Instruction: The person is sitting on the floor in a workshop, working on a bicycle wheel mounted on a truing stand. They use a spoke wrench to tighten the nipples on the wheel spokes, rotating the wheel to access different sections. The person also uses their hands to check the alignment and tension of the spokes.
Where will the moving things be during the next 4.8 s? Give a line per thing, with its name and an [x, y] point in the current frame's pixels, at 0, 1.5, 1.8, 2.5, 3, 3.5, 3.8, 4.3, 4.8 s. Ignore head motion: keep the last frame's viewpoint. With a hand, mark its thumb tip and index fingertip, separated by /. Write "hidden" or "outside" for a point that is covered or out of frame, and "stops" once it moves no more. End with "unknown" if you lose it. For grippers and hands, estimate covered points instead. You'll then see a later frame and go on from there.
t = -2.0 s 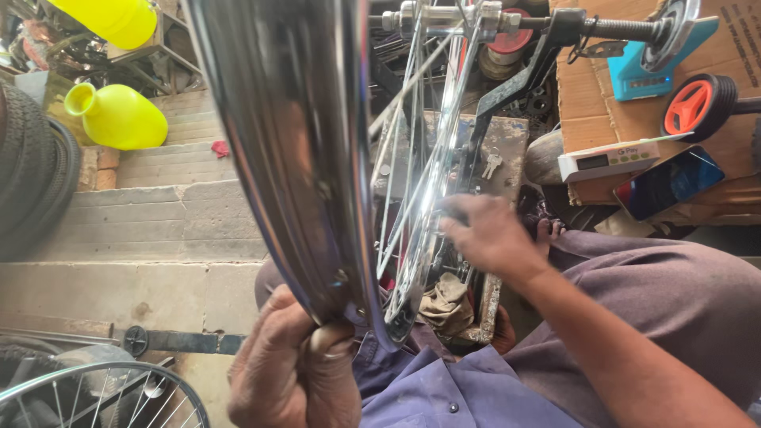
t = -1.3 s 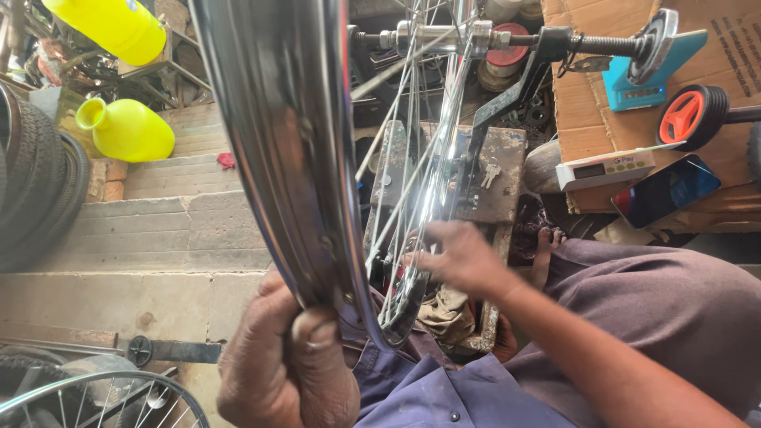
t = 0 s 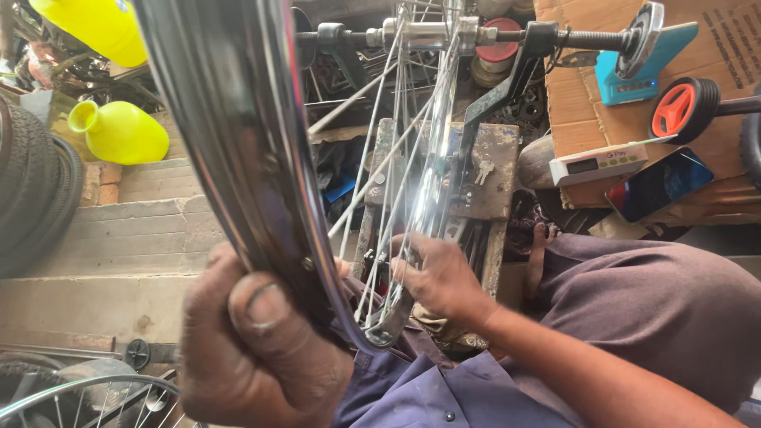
chrome spoked bicycle wheel: [309, 160] [344, 173] [341, 171] [341, 177] [348, 179] [356, 186] [379, 179] [344, 187] [382, 178]
small metal spoke wrench: [404, 253] [413, 241] [411, 250] hidden hidden [472, 189] [481, 178] [478, 182] [477, 185]
left hand: [277, 280]/[279, 249] [357, 336]/[356, 312] [358, 336]/[357, 311] [338, 327]/[344, 300] [359, 338]/[358, 305] [343, 341]/[340, 322] [381, 326]/[382, 317] [343, 350]/[335, 315] [385, 324]/[389, 314]
right hand: [390, 260]/[392, 238] [418, 244]/[403, 240] [408, 259]/[405, 254] [403, 246]/[411, 258] [416, 272]/[417, 259] [453, 201]/[455, 176] [474, 177]/[477, 160] [474, 180]/[475, 162] [473, 182]/[472, 165]

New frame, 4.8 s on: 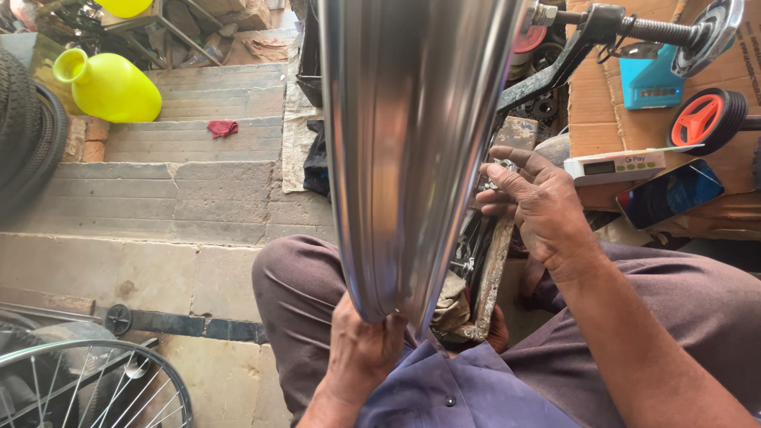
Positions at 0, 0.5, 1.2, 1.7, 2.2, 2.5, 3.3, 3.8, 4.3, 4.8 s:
chrome spoked bicycle wheel: [410, 155] [410, 155] [400, 152] [398, 149] [406, 151] [421, 155] [428, 149] [425, 144] stops
left hand: [403, 304]/[404, 295] [397, 309]/[371, 285] [392, 305]/[396, 300] [390, 309]/[399, 298] [390, 307]/[398, 299] [390, 309]/[398, 299] [399, 300]/[397, 286] [402, 306]/[393, 291] [401, 306]/[388, 296] [405, 306]/[396, 292]
right hand: [496, 169]/[494, 153] [495, 168]/[491, 155] [487, 174]/[481, 164] [432, 237]/[422, 233] [430, 250]/[434, 239] [448, 249]/[447, 247] [477, 183]/[463, 180] [433, 236]/[431, 236] [430, 256]/[422, 255] [448, 237]/[436, 236]

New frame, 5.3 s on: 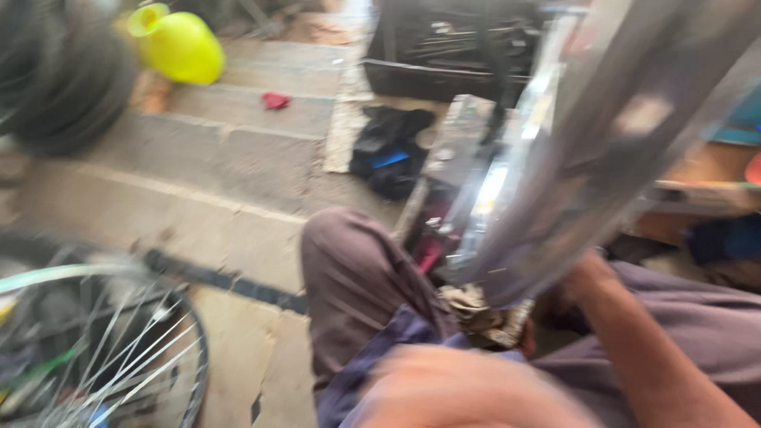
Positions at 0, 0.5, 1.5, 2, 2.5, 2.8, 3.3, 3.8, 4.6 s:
chrome spoked bicycle wheel: [594, 149] [594, 149] [594, 149] [587, 123] [548, 148] [559, 152] [559, 152] [559, 152] [475, 88]
left hand: [416, 323]/[399, 301] outside [311, 270]/[281, 230] [575, 167]/[531, 151] [395, 311]/[398, 294] [371, 284]/[383, 262] [329, 264]/[306, 239] [326, 269]/[297, 249] [352, 267]/[311, 246]
right hand: [511, 242]/[512, 235] [515, 210]/[508, 200] [548, 197]/[549, 180] [542, 215]/[545, 203] [542, 223]/[545, 215] [538, 237]/[541, 230] [519, 250]/[530, 242] [595, 167]/[568, 182] [566, 92]/[566, 86]

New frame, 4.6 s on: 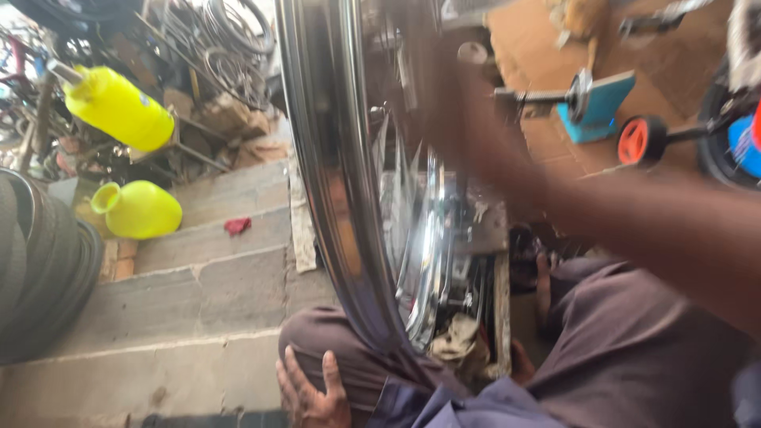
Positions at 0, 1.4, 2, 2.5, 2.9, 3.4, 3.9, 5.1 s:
chrome spoked bicycle wheel: [369, 178] [322, 180] [322, 180] [322, 180] [322, 180] [322, 180] [322, 180] [329, 198]
left hand: [331, 359]/[288, 354] [321, 359]/[274, 354] [321, 358]/[277, 354] [318, 359]/[275, 350] [324, 355]/[280, 346] [324, 355]/[276, 349] [321, 358]/[273, 351] [432, 326]/[399, 311]
right hand: [432, 162]/[433, 155] [470, 268]/[459, 265] [456, 291]/[433, 285] [450, 291]/[428, 290] [442, 291]/[438, 281] [471, 283]/[467, 276] [474, 279]/[468, 270] [426, 278]/[432, 269]

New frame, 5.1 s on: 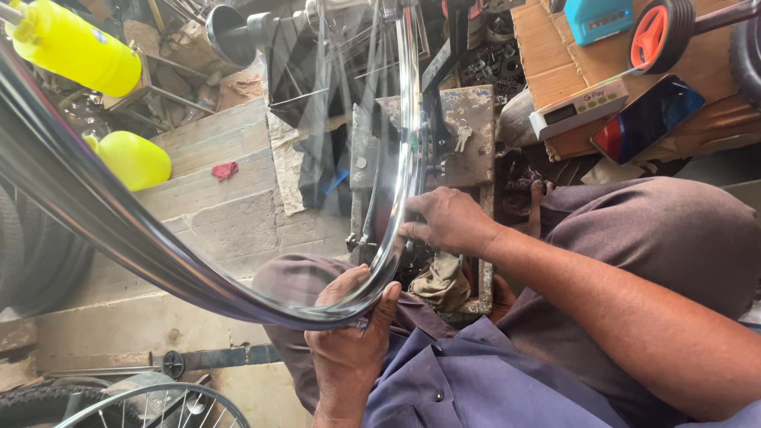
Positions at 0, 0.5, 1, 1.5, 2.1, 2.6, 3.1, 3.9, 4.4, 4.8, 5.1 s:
left hand: [396, 287]/[362, 272] [394, 288]/[364, 274] [337, 309]/[284, 287] [389, 300]/[360, 268] [384, 294]/[359, 267] [382, 293]/[360, 268] [381, 294]/[361, 269] [379, 293]/[361, 271] [371, 293]/[364, 274] [322, 308]/[320, 295] [283, 339]/[273, 296]

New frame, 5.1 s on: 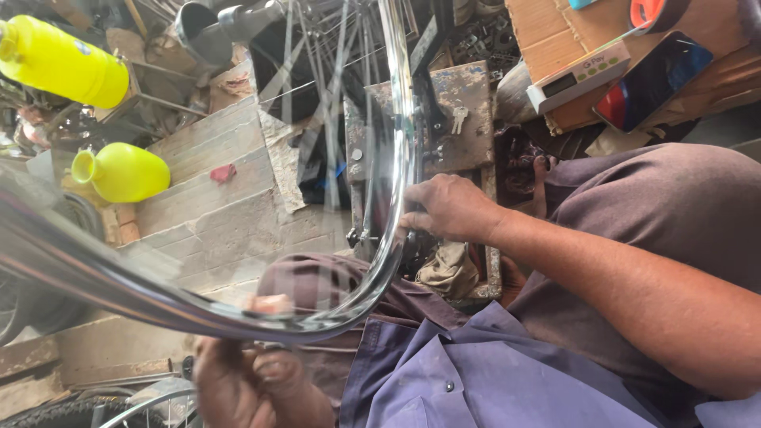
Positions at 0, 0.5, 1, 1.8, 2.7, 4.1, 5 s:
chrome spoked bicycle wheel: [256, 160] [246, 158] [245, 151] [249, 143] [250, 146] [243, 138] [235, 121]
small metal spoke wrench: hidden hidden hidden hidden [436, 176] [401, 211] [388, 217]
left hand: [273, 349]/[263, 303] [305, 331]/[286, 299] [292, 317]/[289, 305] [366, 292]/[367, 266] [373, 216]/[388, 201] [361, 214]/[367, 193] [359, 215]/[367, 199]
right hand: [402, 220]/[413, 209] [400, 224]/[415, 212] [400, 222]/[412, 210] [402, 222]/[415, 212] [443, 176]/[420, 166] [397, 210]/[404, 212] [373, 224]/[383, 193]

